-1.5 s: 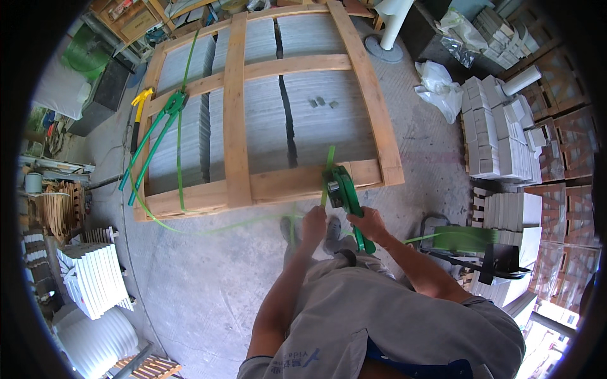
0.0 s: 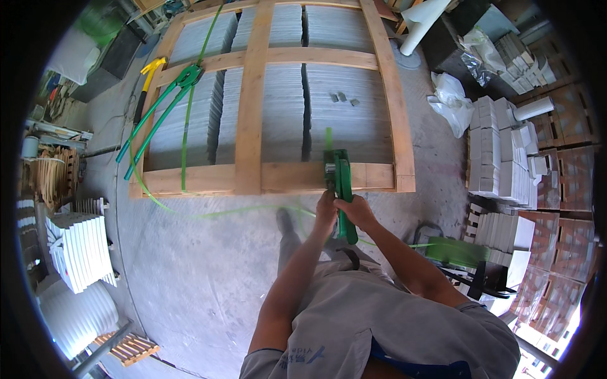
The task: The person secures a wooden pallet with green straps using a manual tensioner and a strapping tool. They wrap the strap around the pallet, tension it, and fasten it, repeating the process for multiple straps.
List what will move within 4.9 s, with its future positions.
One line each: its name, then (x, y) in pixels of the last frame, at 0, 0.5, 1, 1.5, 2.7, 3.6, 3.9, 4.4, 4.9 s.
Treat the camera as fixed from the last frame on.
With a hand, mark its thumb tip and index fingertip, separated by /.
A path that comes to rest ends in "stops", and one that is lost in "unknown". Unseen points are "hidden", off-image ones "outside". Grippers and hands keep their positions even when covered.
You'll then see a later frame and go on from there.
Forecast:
long green plastic strap: (330, 191) (331, 192) (331, 212) (330, 213) (210, 214) (173, 235) (166, 235) (137, 182) (111, 128)
left hand: (333, 193)/(339, 196) (334, 194)/(341, 197) (336, 238)/(331, 237) (339, 239)/(338, 237) (151, 184)/(146, 186) (145, 191)/(151, 189) (143, 203)/(149, 197) (137, 210)/(144, 206) (114, 169)/(120, 166)
right hand: (337, 202)/(341, 208) (341, 200)/(342, 207) (339, 201)/(344, 207) (339, 201)/(344, 206) (380, 239)/(377, 244) (283, 262)/(285, 260) (208, 223)/(212, 224) (122, 157)/(126, 159) (112, 139)/(117, 142)

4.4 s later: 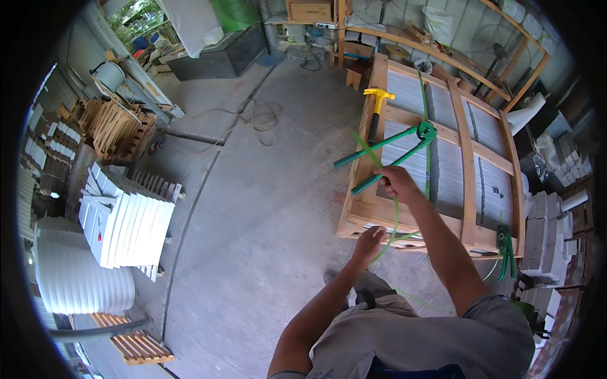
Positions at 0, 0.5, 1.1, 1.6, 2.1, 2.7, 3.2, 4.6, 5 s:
long green plastic strap: (395, 204) (378, 132) (365, 124) (376, 122) (409, 103) (397, 78) (409, 58) (458, 68) (473, 68)
left hand: (383, 232)/(385, 231) (326, 172)/(327, 172) (346, 115)/(344, 114) (343, 76)/(342, 78) (374, 61)/(373, 64) (399, 42)/(396, 44) (406, 48)/(404, 48) (458, 71)/(455, 73) (474, 70)/(472, 71)
right hand: (381, 170)/(382, 174) (390, 147)/(393, 153) (380, 122)/(385, 127) (382, 102)/(385, 105) (413, 85)/(418, 84) (381, 44)/(380, 51) (410, 38)/(409, 39) (469, 59)/(471, 63) (477, 60)/(478, 68)

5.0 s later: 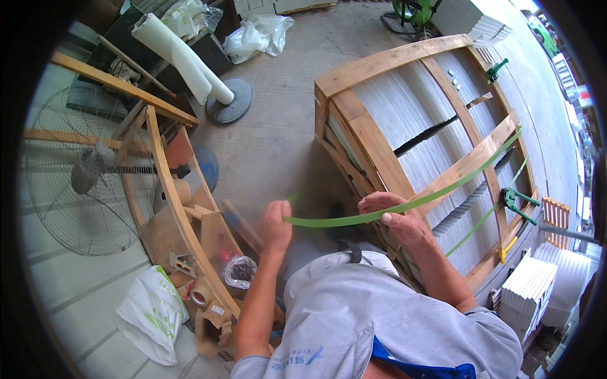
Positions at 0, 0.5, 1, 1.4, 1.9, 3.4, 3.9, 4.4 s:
long green plastic strap: (389, 211) (409, 120) (429, 129) (432, 127) (428, 136) (450, 104) (461, 93) (478, 78)
left hand: (286, 203)/(284, 206) (360, 163)/(360, 146) (265, 191)/(269, 196) (238, 238)/(240, 243) (241, 223)/(244, 225) (231, 170)/(233, 174) (234, 113)/(234, 118) (275, 42)/(274, 46)
right hand: (386, 217)/(370, 198) (361, 146)/(353, 141) (409, 131)/(393, 126) (425, 125)/(409, 119) (420, 136)/(405, 130) (453, 100)/(441, 101) (455, 97)/(444, 99) (472, 80)/(464, 83)

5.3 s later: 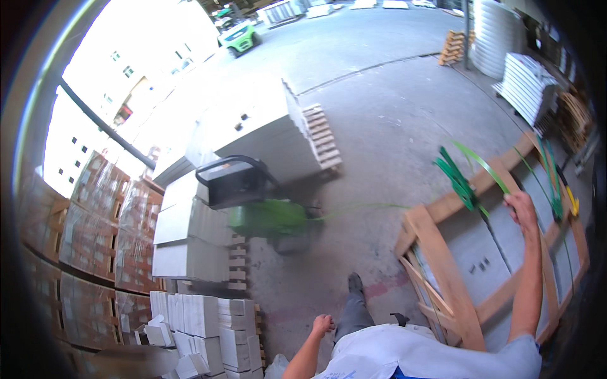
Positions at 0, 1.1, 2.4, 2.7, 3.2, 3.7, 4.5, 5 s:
long green plastic strap: (495, 177) (461, 155) (490, 205) (500, 211) (503, 193) (498, 179) (502, 228) (499, 246)
left hand: (329, 317)/(332, 321) (443, 144)/(444, 131) (437, 139)/(432, 138) (477, 176)/(470, 177) (487, 173)/(482, 172) (483, 162)/(479, 162) (458, 181)/(454, 183) (453, 188)/(455, 192)
right hand: (508, 195)/(509, 204) (485, 178)/(487, 187) (481, 187)/(476, 184) (483, 188)/(479, 187) (460, 186)/(448, 199) (457, 196)/(446, 206) (458, 195)/(446, 205) (460, 188)/(449, 200)

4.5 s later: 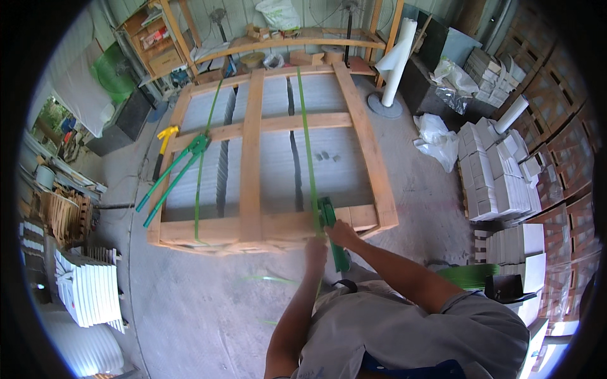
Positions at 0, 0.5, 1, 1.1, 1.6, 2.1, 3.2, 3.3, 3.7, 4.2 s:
left hand: (322, 240)/(325, 242) (321, 241)/(319, 239) (311, 237)/(314, 239) (309, 236)/(309, 235) (314, 234)/(310, 225) (310, 237)/(305, 226) (313, 232)/(312, 224) (312, 232)/(311, 224) (316, 230)/(314, 224) (323, 227)/(319, 219)
right hand: (325, 228)/(337, 229) (323, 232)/(336, 230) (328, 230)/(340, 224) (331, 228)/(341, 225) (331, 225)/(340, 225) (333, 223)/(345, 222) (334, 216)/(340, 215) (334, 222)/(344, 220) (328, 216)/(335, 219) (328, 218)/(333, 221)

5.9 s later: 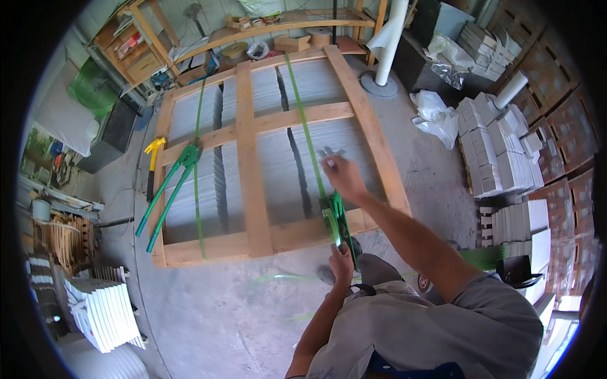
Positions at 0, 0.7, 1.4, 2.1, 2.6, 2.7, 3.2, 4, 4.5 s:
left hand: (345, 244)/(338, 247) (344, 243)/(338, 245) (349, 247)/(343, 250) (347, 241)/(346, 248) (347, 239)/(345, 246) (347, 240)/(344, 246) (348, 240)/(346, 246) (332, 243)/(332, 241) (303, 210)/(307, 214)
right hand: (327, 175)/(327, 174) (335, 204)/(335, 203) (334, 225)/(333, 221) (334, 212)/(334, 210) (322, 147)/(323, 150) (326, 166)/(328, 167) (325, 167)/(326, 168) (356, 183)/(355, 186) (346, 163)/(342, 160)

